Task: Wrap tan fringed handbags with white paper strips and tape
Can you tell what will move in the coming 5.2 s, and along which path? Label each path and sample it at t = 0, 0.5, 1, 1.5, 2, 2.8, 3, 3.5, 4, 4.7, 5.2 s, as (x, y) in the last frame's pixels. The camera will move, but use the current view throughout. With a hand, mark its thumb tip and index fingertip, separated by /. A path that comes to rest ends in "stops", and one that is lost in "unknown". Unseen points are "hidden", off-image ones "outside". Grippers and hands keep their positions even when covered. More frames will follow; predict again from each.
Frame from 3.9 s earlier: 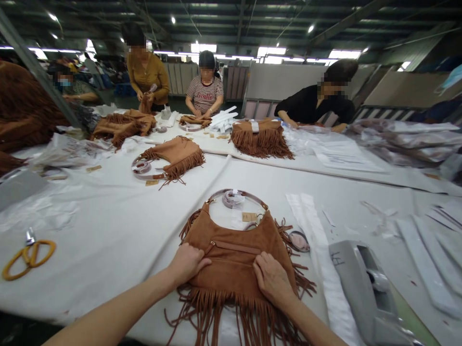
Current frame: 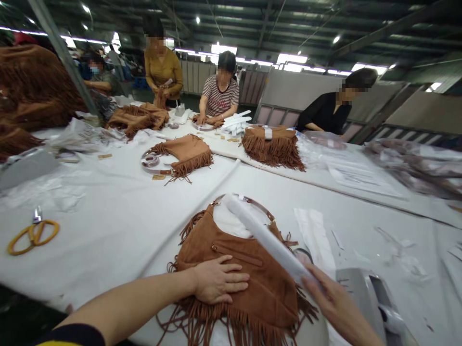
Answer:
folded white paper strip: (271, 244) (246, 266) (253, 260) (253, 264) (239, 280) (235, 283) (236, 281) (236, 282) (236, 281) stops
left hand: (233, 302)/(248, 287) (233, 299)/(246, 284) (232, 298)/(245, 285) (236, 298)/(234, 280) (235, 301)/(239, 291) (234, 291)/(235, 283) (233, 285)/(233, 281) (234, 286)/(230, 279) (228, 276)/(225, 272) (228, 278)/(237, 277) (227, 284)/(240, 285)
right hand: (307, 279)/(302, 268) (250, 269)/(247, 260) (258, 263)/(254, 259) (264, 273)/(257, 264) (245, 280)/(237, 275) (243, 284)/(237, 285) (247, 278)/(241, 283) (247, 292)/(254, 284) (250, 283)/(255, 290) (250, 275)/(253, 281) (248, 330)/(249, 301)

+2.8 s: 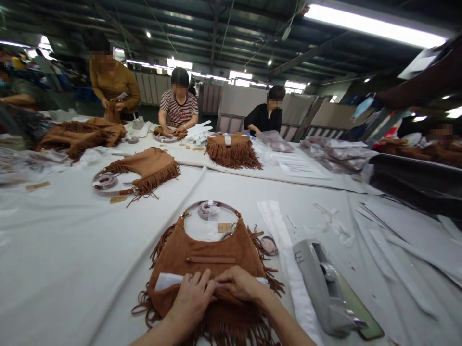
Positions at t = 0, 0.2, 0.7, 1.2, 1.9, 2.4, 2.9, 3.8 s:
left hand: (211, 292)/(212, 284) (210, 287)/(210, 283) (211, 287)/(207, 283) (204, 279)/(201, 277) (204, 281)/(213, 277) (204, 287)/(216, 284) stops
right hand: (218, 281)/(213, 285) (220, 275)/(216, 282) (223, 288)/(228, 279) (224, 278)/(230, 283) (224, 271)/(228, 276) (226, 323)/(224, 295) (239, 317)/(228, 293) outside

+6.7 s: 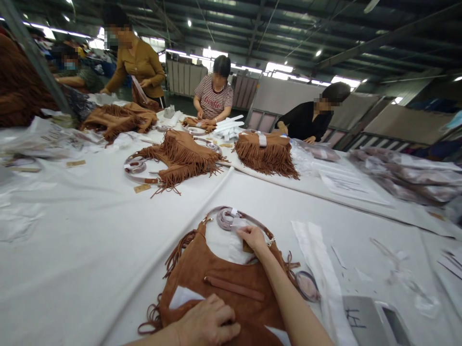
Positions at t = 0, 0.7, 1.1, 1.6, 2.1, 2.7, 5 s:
tan fringed handbag: (227, 295) (229, 298) (229, 308) (229, 315) (230, 318) (232, 313) (228, 312)
folded white paper strip: (230, 315) (233, 320) (233, 325) (233, 335) (234, 340) (236, 334) (235, 330)
thin translucent paper band: (240, 231) (239, 227) (231, 296) (230, 317) (230, 318) (233, 311) (230, 313)
left hand: (233, 335)/(238, 328) (226, 339)/(239, 328) (222, 340)/(236, 334) outside (216, 334)/(232, 333) outside/(241, 343) outside
right hand: (239, 231)/(241, 232) (241, 220)/(242, 224) (246, 332)/(235, 323) outside outside (228, 304)/(224, 279) unknown

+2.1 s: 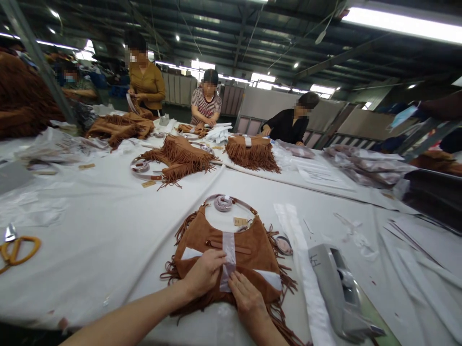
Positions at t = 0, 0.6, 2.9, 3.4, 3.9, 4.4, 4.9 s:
thin translucent paper band: (228, 259) (230, 256) (227, 260) (227, 259) (228, 254) (228, 251) (228, 250)
left hand: (219, 267)/(230, 266) (223, 286)/(236, 271) (217, 296)/(231, 286) (218, 298)/(230, 286) (223, 278)/(226, 261) (226, 274)/(232, 264) (240, 309)/(236, 267)
right hand: (241, 289)/(226, 279) (226, 251)/(223, 238) unknown

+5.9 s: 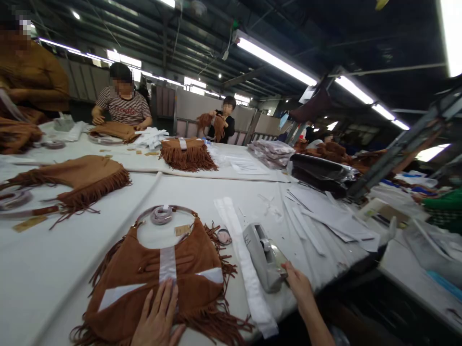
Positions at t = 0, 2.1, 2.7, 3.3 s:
piece of clear tape: (282, 265) (217, 275) (162, 261) (164, 260)
left hand: (181, 314)/(180, 286) (178, 314)/(177, 281) (178, 312)/(176, 278) (177, 310)/(176, 277)
right hand: (287, 260)/(282, 264) (220, 275)/(221, 282) (171, 255)/(168, 260) (166, 261)/(163, 252)

